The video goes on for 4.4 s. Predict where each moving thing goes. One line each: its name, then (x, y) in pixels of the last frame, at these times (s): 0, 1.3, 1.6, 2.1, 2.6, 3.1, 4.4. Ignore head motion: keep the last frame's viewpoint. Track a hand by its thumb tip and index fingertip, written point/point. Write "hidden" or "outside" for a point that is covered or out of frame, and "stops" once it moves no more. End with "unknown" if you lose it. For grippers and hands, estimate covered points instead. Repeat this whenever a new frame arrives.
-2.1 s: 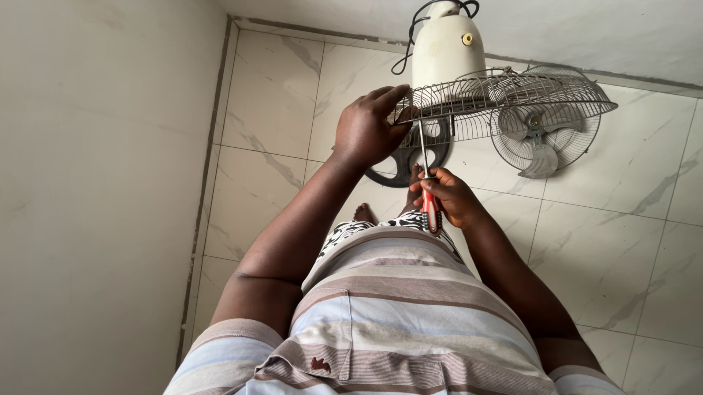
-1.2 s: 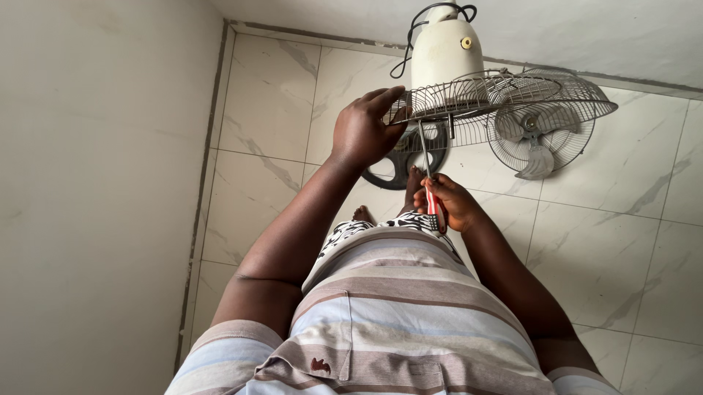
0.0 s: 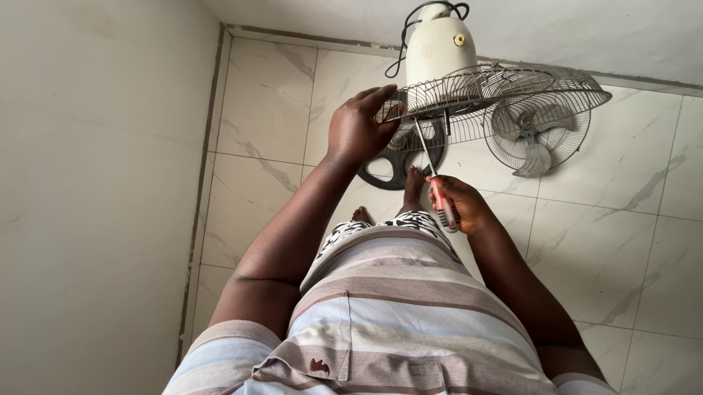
red-handled screwdriver: (434, 179) (433, 177) (430, 180) (429, 180) (432, 179) (435, 182) (470, 194)
wire rear fan grille: (477, 103) (474, 102) (476, 102) (473, 102) (474, 102) (473, 105) (467, 119)
left hand: (402, 110)/(394, 87) (395, 114)/(389, 87) (396, 109)/(389, 85) (392, 111)/(386, 87) (392, 111)/(385, 84) (389, 114)/(384, 87) (369, 107)/(362, 94)
right hand: (440, 180)/(428, 181) (429, 190)/(427, 185) (437, 190)/(423, 191) (438, 187)/(421, 189) (440, 183)/(430, 186) (431, 199)/(433, 194) (463, 219)/(466, 209)

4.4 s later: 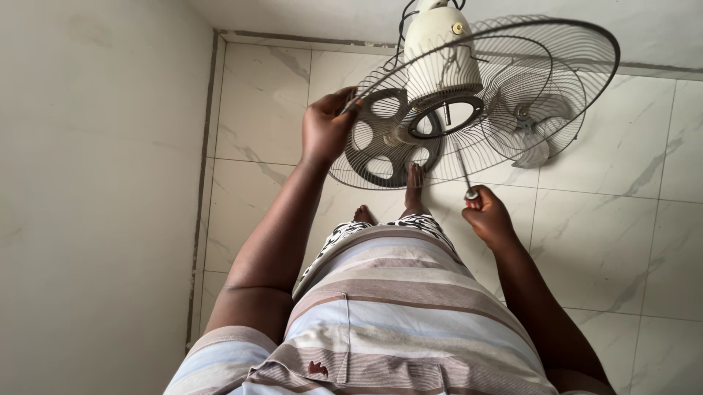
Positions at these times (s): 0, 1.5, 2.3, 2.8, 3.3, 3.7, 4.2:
red-handled screwdriver: (468, 184) (600, 244) (676, 279) (672, 261) (646, 239) (653, 223) (662, 192)
wire rear fan grille: (459, 108) (504, 205) (553, 242) (555, 227) (547, 163) (582, 115) (580, 130)
left hand: (360, 101)/(353, 87) (457, 191)/(453, 166) (514, 230)/(513, 206) (510, 210)/(508, 188) (482, 149)/(480, 128) (484, 105)/(475, 100) (496, 145)/(490, 147)
right hand: (462, 209)/(465, 199) (564, 241)/(575, 247) (637, 271)/(659, 272) (634, 254)/(650, 246) (613, 232)/(638, 223) (618, 217)/(634, 207) (637, 199)/(645, 193)

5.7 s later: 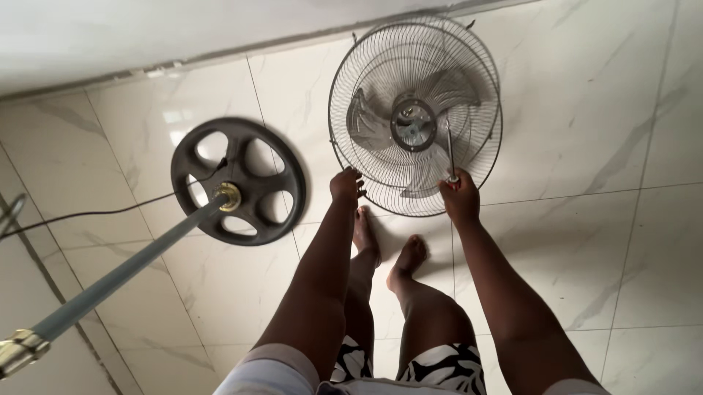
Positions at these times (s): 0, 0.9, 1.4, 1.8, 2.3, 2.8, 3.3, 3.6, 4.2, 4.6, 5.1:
red-handled screwdriver: (451, 165) (422, 158) (433, 159) (433, 150) (433, 143) (456, 101) stops
wire rear fan grille: (414, 118) (417, 128) (416, 130) (418, 133) (416, 125) (408, 92) stops
left hand: (355, 168)/(357, 167) (357, 169)/(347, 168) (355, 173)/(334, 174) (358, 177)/(337, 172) (361, 181)/(334, 170) (389, 198)/(360, 173) (422, 287)/(393, 236) (454, 375)/(381, 308) outside outside outside
right hand: (439, 180)/(451, 169) (423, 175)/(430, 165) (440, 177)/(443, 168) (433, 169)/(444, 158) (431, 168)/(449, 146) (420, 183)/(447, 159) (441, 248)/(487, 209) (450, 336)/(516, 266) outside/(397, 362) outside outside

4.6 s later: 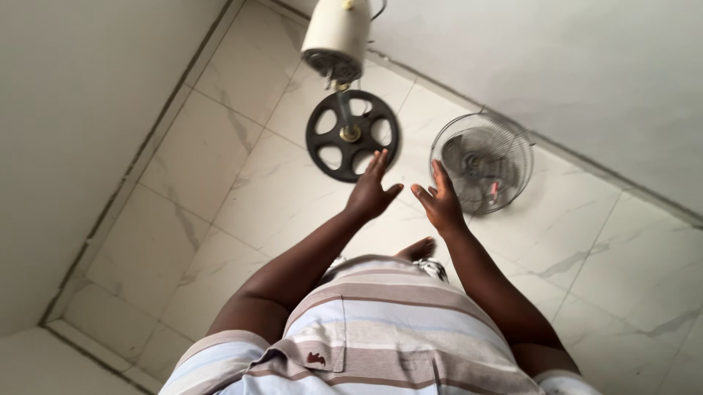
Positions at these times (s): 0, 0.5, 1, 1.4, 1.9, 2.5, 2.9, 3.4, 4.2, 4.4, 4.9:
cream fan motor head with cord: (337, 35) (337, 35) (337, 35) (337, 35) (337, 35) (313, 10) (316, 4) (315, 8) (312, 21) (320, 35) (332, 47)
left hand: (402, 189)/(382, 150) (309, 167)/(287, 137) (307, 131)/(288, 102) (308, 68)/(303, 59) (288, 68)/(299, 63) (288, 72)/(302, 62) (291, 70)/(304, 55) (291, 64)/(304, 51) (310, 66)/(318, 38) (326, 79)/(333, 62) (331, 76)/(342, 84)
right hand: (413, 187)/(435, 161) (341, 170)/(362, 146) (374, 120)/(386, 106) (382, 62)/(395, 56) (380, 47)/(373, 46) (321, 78)/(328, 69) (336, 61)/(337, 58) (342, 64)/(340, 61) (353, 67)/(349, 65) (355, 67)/(351, 66) (347, 70)/(343, 68)

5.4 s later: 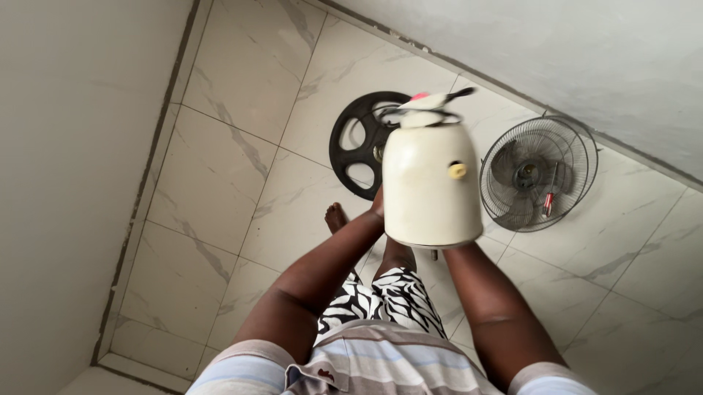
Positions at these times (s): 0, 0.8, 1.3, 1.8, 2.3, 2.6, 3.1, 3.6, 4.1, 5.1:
cream fan motor head with cord: (431, 182) (489, 167) (517, 195) (528, 214) (575, 268) (575, 310) (606, 364) (581, 312) (547, 283) (540, 256)
left hand: (409, 170)/(419, 163) (439, 223)/(437, 167) (434, 229)/(438, 204) (431, 264)/(441, 184) (415, 274)/(467, 242) (430, 305)/(482, 285) (480, 357)/(531, 346) (571, 343)/(532, 304) (558, 305)/(541, 283) (561, 258)/(579, 268)
right hand: (434, 177)/(423, 164) (539, 182)/(517, 157) (602, 228)/(569, 187) (603, 255)/(579, 210) (623, 342)/(588, 282) outside/(576, 344) outside/(610, 386) outside/(662, 356) (671, 385)/(623, 324) (638, 348)/(614, 312)

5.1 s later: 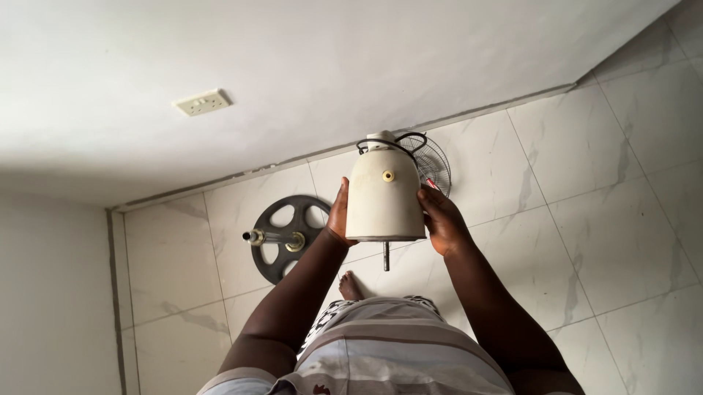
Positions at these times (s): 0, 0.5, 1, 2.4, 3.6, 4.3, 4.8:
cream fan motor head with cord: (386, 194) (414, 187) (482, 165) (425, 198) (427, 192) stops
left hand: (343, 180)/(374, 179) (374, 174)/(399, 170) (460, 155)/(451, 160) (429, 195)/(403, 196) (427, 208)/(409, 197) (424, 207)/(401, 195) (444, 191)/(412, 178)
right hand: (424, 193)/(412, 186) (453, 176)/(434, 176) (514, 152)/(490, 161) (441, 191)/(435, 200) (439, 197)/(441, 198) (450, 196)/(461, 194) (439, 185)/(447, 164)

